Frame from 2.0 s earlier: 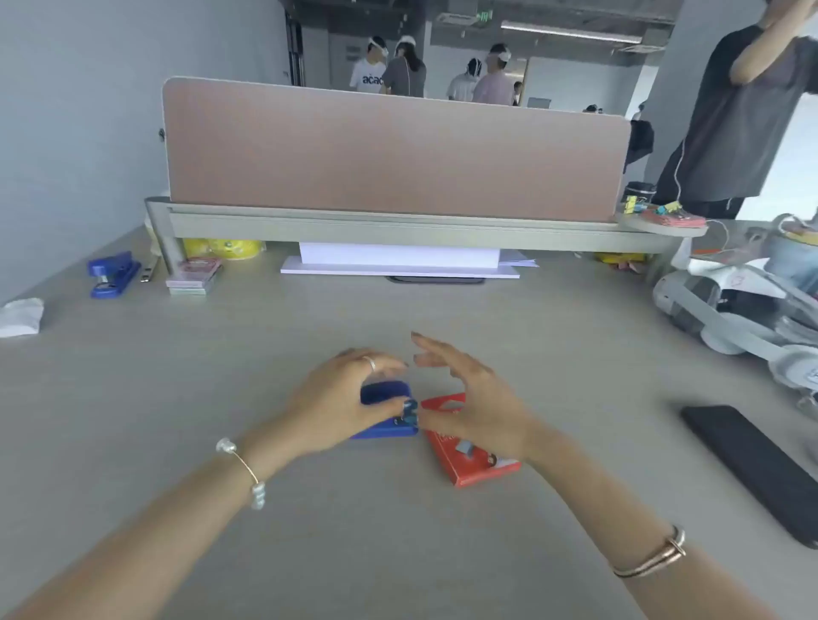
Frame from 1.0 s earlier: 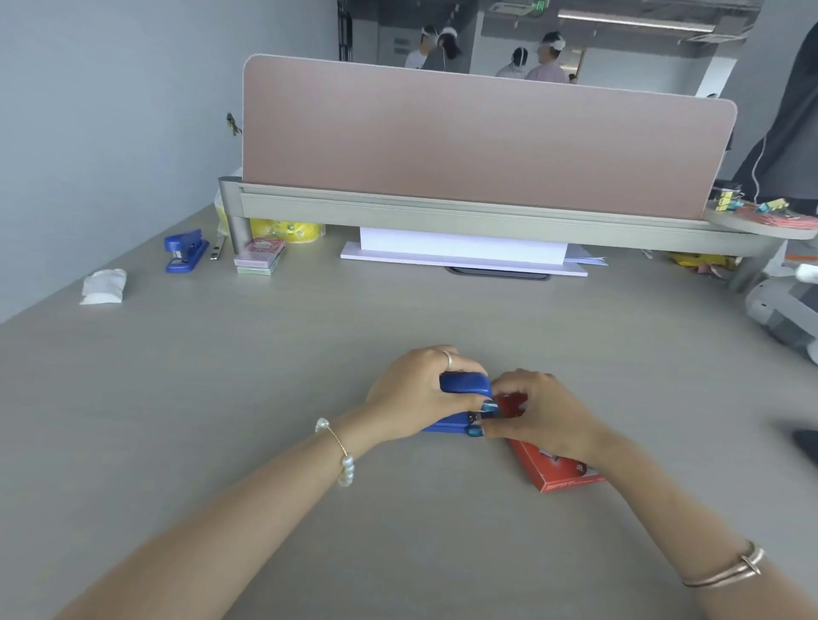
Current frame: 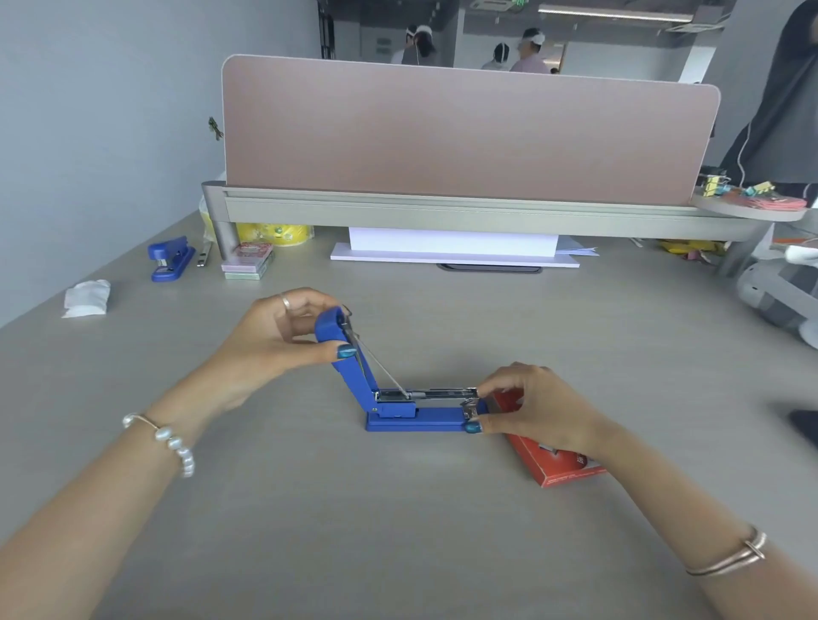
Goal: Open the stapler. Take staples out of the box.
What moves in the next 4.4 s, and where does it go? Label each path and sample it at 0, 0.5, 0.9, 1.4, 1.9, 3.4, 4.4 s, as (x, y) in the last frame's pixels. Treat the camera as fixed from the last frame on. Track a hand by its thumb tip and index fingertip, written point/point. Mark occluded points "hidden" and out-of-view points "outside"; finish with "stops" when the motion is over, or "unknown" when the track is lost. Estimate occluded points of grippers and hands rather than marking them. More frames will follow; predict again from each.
blue stapler: (409, 404) (390, 412) (403, 411) stops
red staple box: (547, 445) (547, 445) (547, 445) (545, 431) (533, 367) (521, 368) (514, 369)
left hand: (347, 357)/(350, 321) (292, 415)/(313, 385) (309, 413)/(341, 369) (446, 410)/(467, 353) (554, 405)/(531, 315) (550, 409)/(526, 330) (554, 411)/(525, 332)
right hand: (467, 425)/(470, 408) (468, 424)/(467, 407) (470, 413)/(469, 371) (521, 447)/(512, 366) (537, 358)/(514, 329) (530, 373)/(512, 346) (538, 367)/(523, 332)

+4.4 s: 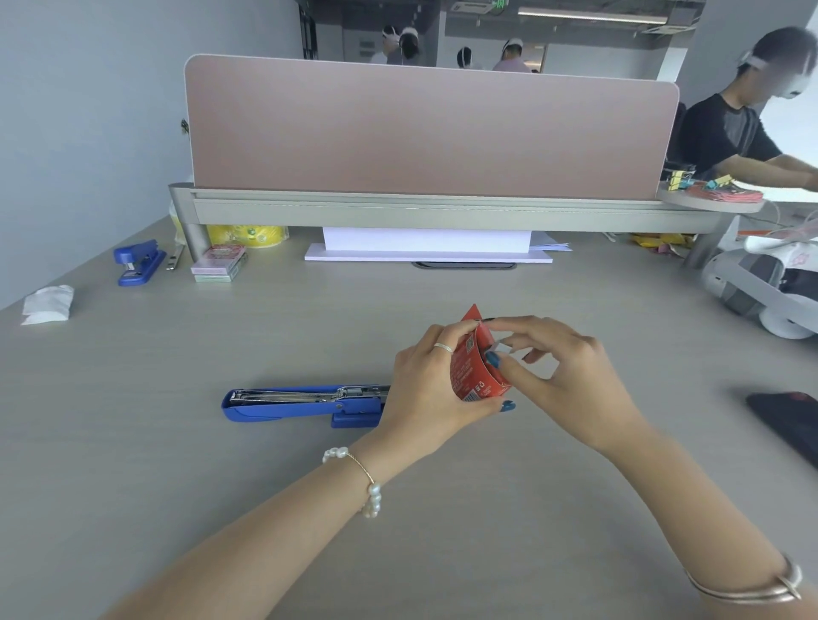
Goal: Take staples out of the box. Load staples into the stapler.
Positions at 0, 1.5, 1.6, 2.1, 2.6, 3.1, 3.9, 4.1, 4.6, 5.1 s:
red staple box: (477, 362) (540, 397) (541, 395) (517, 390) stops
small strip of silver staples: (493, 348) hidden hidden hidden (406, 384) (410, 384) (411, 386) stops
left hand: (514, 401)/(485, 324) (552, 447)/(528, 363) (544, 429)/(525, 356) (348, 409)/(353, 371) (325, 412)/(333, 390) (323, 411)/(334, 391) (324, 410)/(333, 390) (318, 418)/(325, 391) (266, 427)/(286, 375) (319, 351)/(305, 301)
right hand: (497, 358)/(480, 324) (539, 328)/(538, 334) (536, 329)/(535, 335) (420, 372)/(417, 374) (423, 380)/(418, 384) (425, 377)/(422, 380) (430, 397)/(432, 396) (436, 398)/(438, 393) (435, 427)/(434, 384) (431, 426)/(424, 385)

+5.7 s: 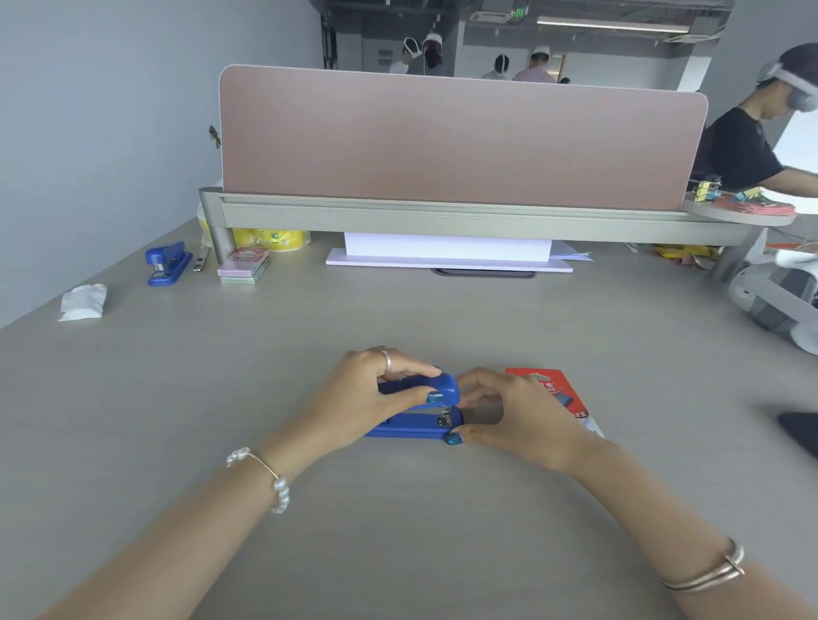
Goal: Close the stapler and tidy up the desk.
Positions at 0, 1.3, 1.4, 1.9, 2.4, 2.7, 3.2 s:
blue stapler: (412, 407) (413, 408) (412, 408) (409, 408) (405, 380) (405, 333) (405, 291)
red staple box: (552, 398) (552, 398) (552, 398) (534, 415) (507, 373) (481, 323) (464, 279)
left hand: (428, 390)/(445, 369) (420, 408)/(442, 371) (418, 406)/(437, 367) (408, 407)/(421, 377) (406, 379)/(417, 350) (405, 331)/(414, 308) (408, 290)/(411, 272)
right hand: (452, 437)/(445, 398) (462, 415)/(452, 363) (487, 410)/(477, 348) (538, 467)/(521, 401) (507, 419)/(495, 386) (483, 365)/(476, 339) (470, 317)/(463, 297)

